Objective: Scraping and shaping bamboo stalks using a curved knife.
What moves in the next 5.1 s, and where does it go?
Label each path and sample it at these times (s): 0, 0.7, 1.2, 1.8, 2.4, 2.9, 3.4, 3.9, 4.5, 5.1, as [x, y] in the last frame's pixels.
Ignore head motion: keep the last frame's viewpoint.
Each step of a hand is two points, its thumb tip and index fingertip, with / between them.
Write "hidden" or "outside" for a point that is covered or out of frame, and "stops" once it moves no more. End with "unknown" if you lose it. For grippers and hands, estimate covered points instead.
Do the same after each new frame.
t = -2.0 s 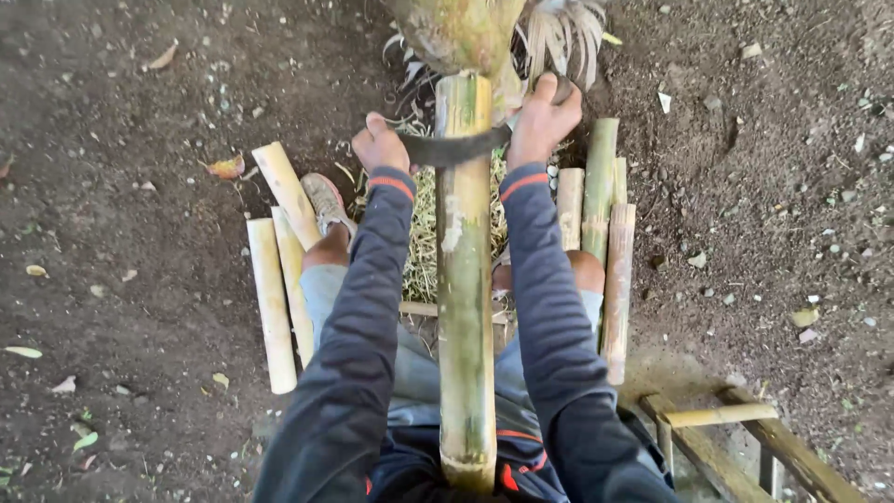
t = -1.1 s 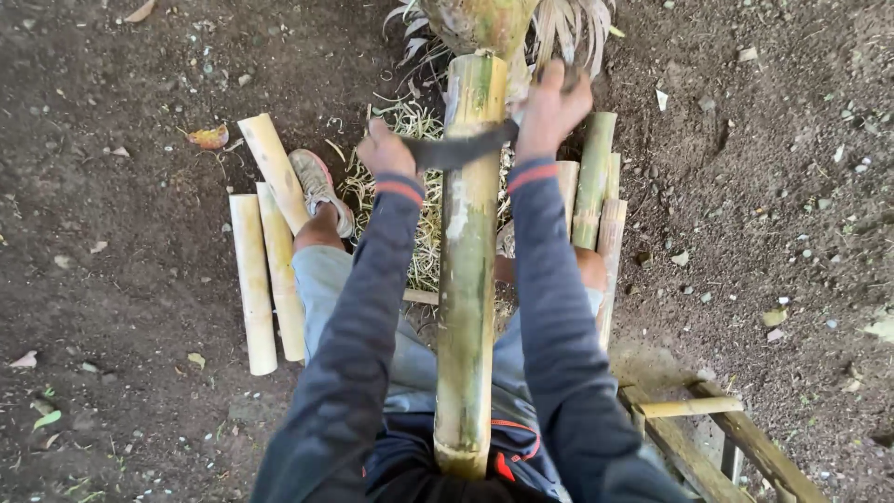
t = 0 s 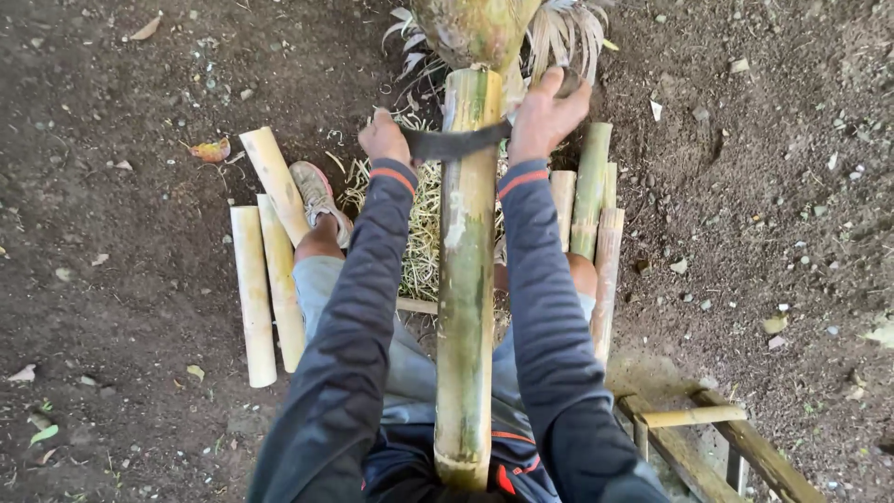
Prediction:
curved dark-bladed knife: [471, 142] [474, 125] [469, 108] [473, 147] [470, 166] [476, 119] [474, 133] [483, 110] [481, 124] [483, 101]
left hand: [380, 109]/[386, 122] [381, 80]/[381, 92] [374, 64]/[384, 81] [373, 111]/[388, 129] [367, 120]/[388, 144] [371, 76]/[388, 93] [378, 92]/[397, 113] [375, 56]/[394, 82] [384, 86]/[393, 99] [380, 57]/[387, 72]
right hand: [558, 68]/[557, 73] [565, 61]/[567, 67] [555, 45]/[563, 49] [564, 79]/[558, 88] [561, 99]/[554, 108] [569, 51]/[566, 59] [568, 79]/[562, 88] [574, 50]/[569, 63] [577, 58]/[576, 67] [575, 50]/[569, 61]

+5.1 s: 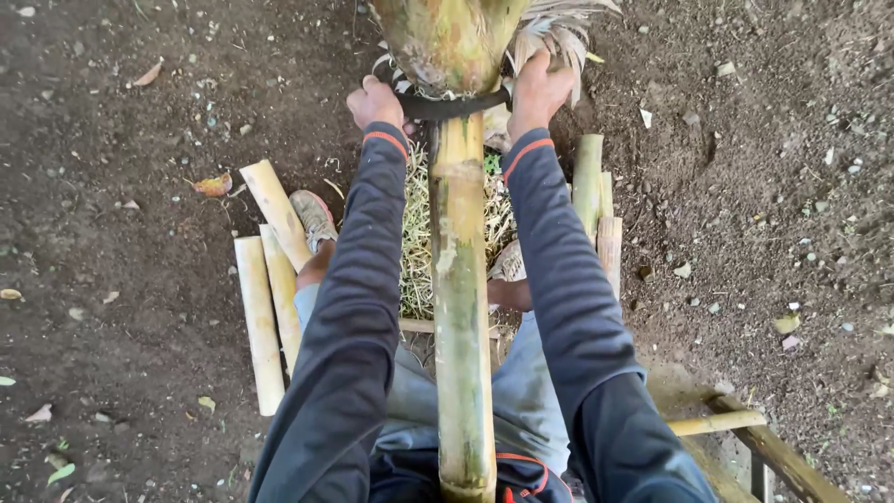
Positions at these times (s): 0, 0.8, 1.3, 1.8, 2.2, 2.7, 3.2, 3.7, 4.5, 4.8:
curved dark-bladed knife: [465, 106] [464, 112] [465, 160] [467, 103] [467, 159] [471, 100] [471, 140] [469, 108] [466, 156] [464, 137]
left hand: [365, 75]/[374, 89] [365, 75]/[376, 93] [367, 112]/[387, 136] [366, 70]/[385, 93] [369, 105]/[382, 125] [369, 61]/[378, 80] [378, 86]/[393, 119] [369, 57]/[388, 77] [371, 107]/[387, 129] [370, 80]/[386, 107]
right hand: [545, 49]/[542, 61] [544, 48]/[539, 59] [544, 101]/[539, 113] [543, 46]/[539, 56] [536, 106]/[531, 113] [544, 46]/[542, 56] [539, 90]/[527, 95] [537, 55]/[528, 65] [533, 106]/[523, 112] [523, 89]/[513, 95]

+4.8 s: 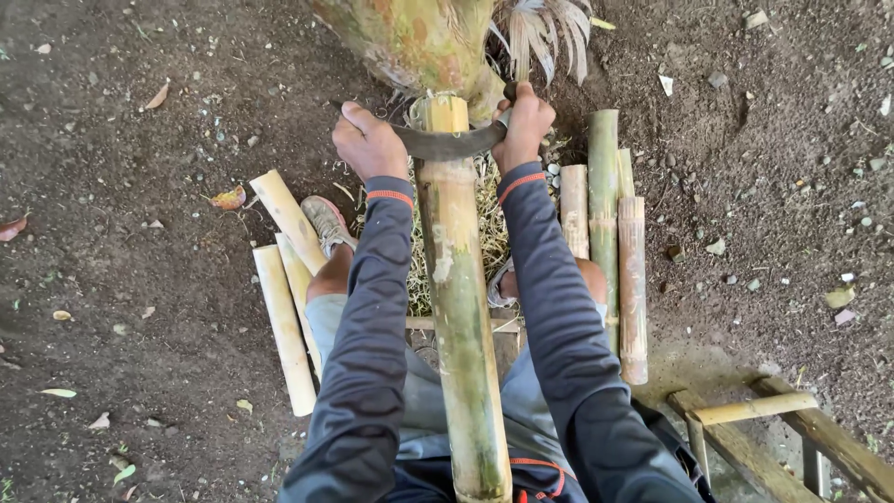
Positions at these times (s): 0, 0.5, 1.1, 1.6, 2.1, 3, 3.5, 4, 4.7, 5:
curved dark-bladed knife: [460, 144] [458, 106] [530, 183] [555, 240] [549, 247] [541, 260] [543, 257] [550, 230] [463, 239] [452, 196]
thick green-yellow bamboo stalk: [461, 298] [461, 298] [463, 296] [459, 308] [474, 325] [463, 316] [460, 314] [459, 291] stops
left hand: [347, 98]/[370, 123] [342, 62]/[368, 81] [455, 203]/[449, 188] [449, 216]/[447, 202] [473, 278]/[473, 262] [451, 250]/[463, 240] [466, 259]/[456, 238] [421, 274]/[407, 260] [365, 217]/[380, 234] [354, 169]/[369, 186]
right hand: [524, 81]/[513, 88] [516, 34]/[507, 44] [597, 158]/[589, 159] [651, 236]/[639, 234] [657, 227]/[643, 229] [648, 237]/[638, 237] [651, 242]/[642, 240] [639, 225]/[630, 225] [531, 163]/[518, 175] [519, 126]/[509, 136]

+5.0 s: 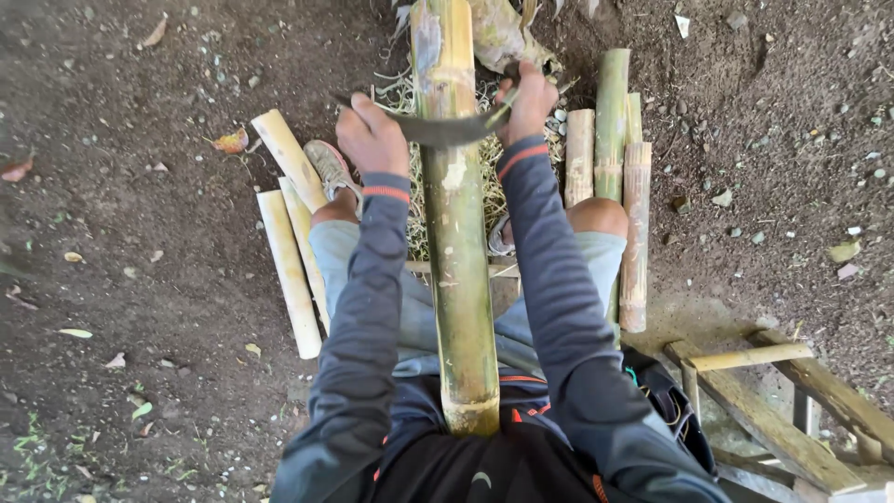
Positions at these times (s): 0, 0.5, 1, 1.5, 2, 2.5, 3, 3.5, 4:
curved dark-bladed knife: [458, 131] [460, 140] [466, 163] [470, 165] [477, 126] [474, 115] [477, 169] [476, 146] [470, 106]
left hand: [359, 94]/[374, 115] [365, 104]/[376, 127] [363, 135]/[382, 156] [363, 126]/[385, 147] [368, 81]/[381, 106] [366, 76]/[381, 96] [371, 142]/[380, 151] [374, 116]/[385, 130] [368, 84]/[384, 101]
right hand: [529, 60]/[517, 70] [530, 72]/[519, 78] [543, 78]/[535, 90] [552, 88]/[541, 95] [567, 60]/[563, 66] [559, 42]/[552, 52] [560, 88]/[557, 94] [567, 67]/[561, 73] [565, 10]/[560, 22]

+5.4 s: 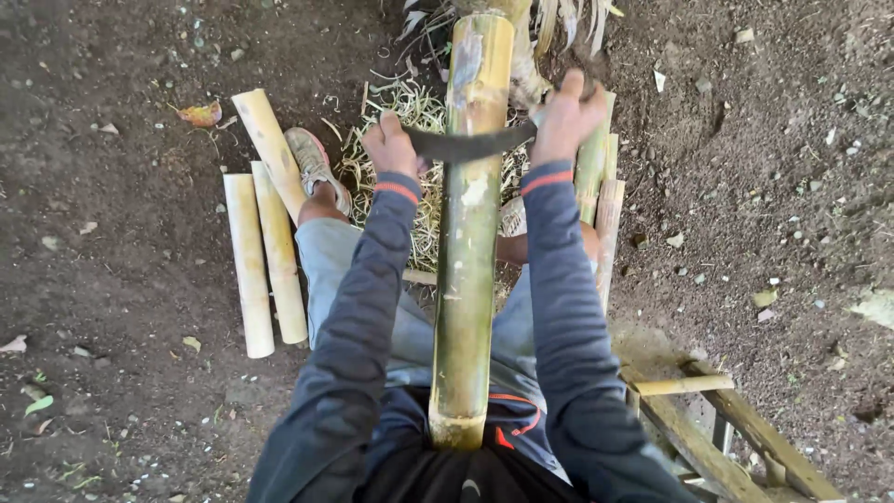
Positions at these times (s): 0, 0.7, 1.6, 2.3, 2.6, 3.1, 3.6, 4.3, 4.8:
curved dark-bladed knife: [479, 145] [485, 169] [478, 149] [480, 135] [479, 158] [478, 129] [476, 130] [476, 125] [470, 102]
left hand: [384, 111]/[393, 125] [382, 109]/[400, 130] [379, 93]/[397, 112] [382, 81]/[396, 101] [382, 81]/[395, 103] [379, 62]/[395, 91] [375, 59]/[386, 82] [376, 49]/[387, 73] [369, 38]/[380, 63]
right hand: [576, 70]/[572, 78] [584, 109]/[580, 107] [573, 87]/[568, 84] [579, 73]/[568, 78] [571, 105]/[561, 107] [573, 75]/[561, 81] [559, 85]/[549, 93] [565, 84]/[556, 88] [567, 48]/[556, 56]

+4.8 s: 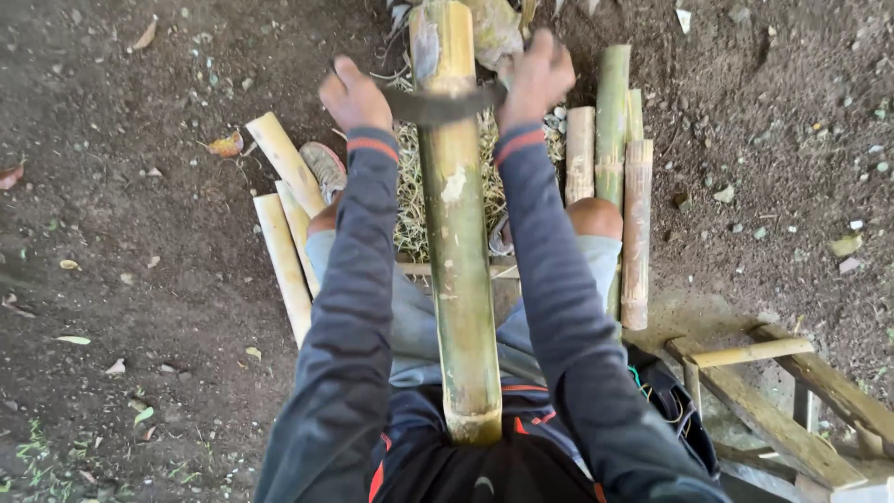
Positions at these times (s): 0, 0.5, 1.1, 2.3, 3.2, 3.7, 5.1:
curved dark-bladed knife: [454, 108] [455, 93] [453, 64] [459, 118] [461, 155] [467, 166] [467, 102]
left hand: [343, 65]/[360, 85] [334, 48]/[352, 67] [335, 27]/[341, 43] [340, 77]/[357, 92] [351, 114]/[375, 130] [351, 118]/[370, 131] [364, 98]/[378, 110]
right hand: [545, 32]/[536, 43] [546, 20]/[537, 34] outside/[534, 12] [540, 42]/[530, 57] [550, 76]/[542, 82] [547, 90]/[534, 99] outside/[560, 8]

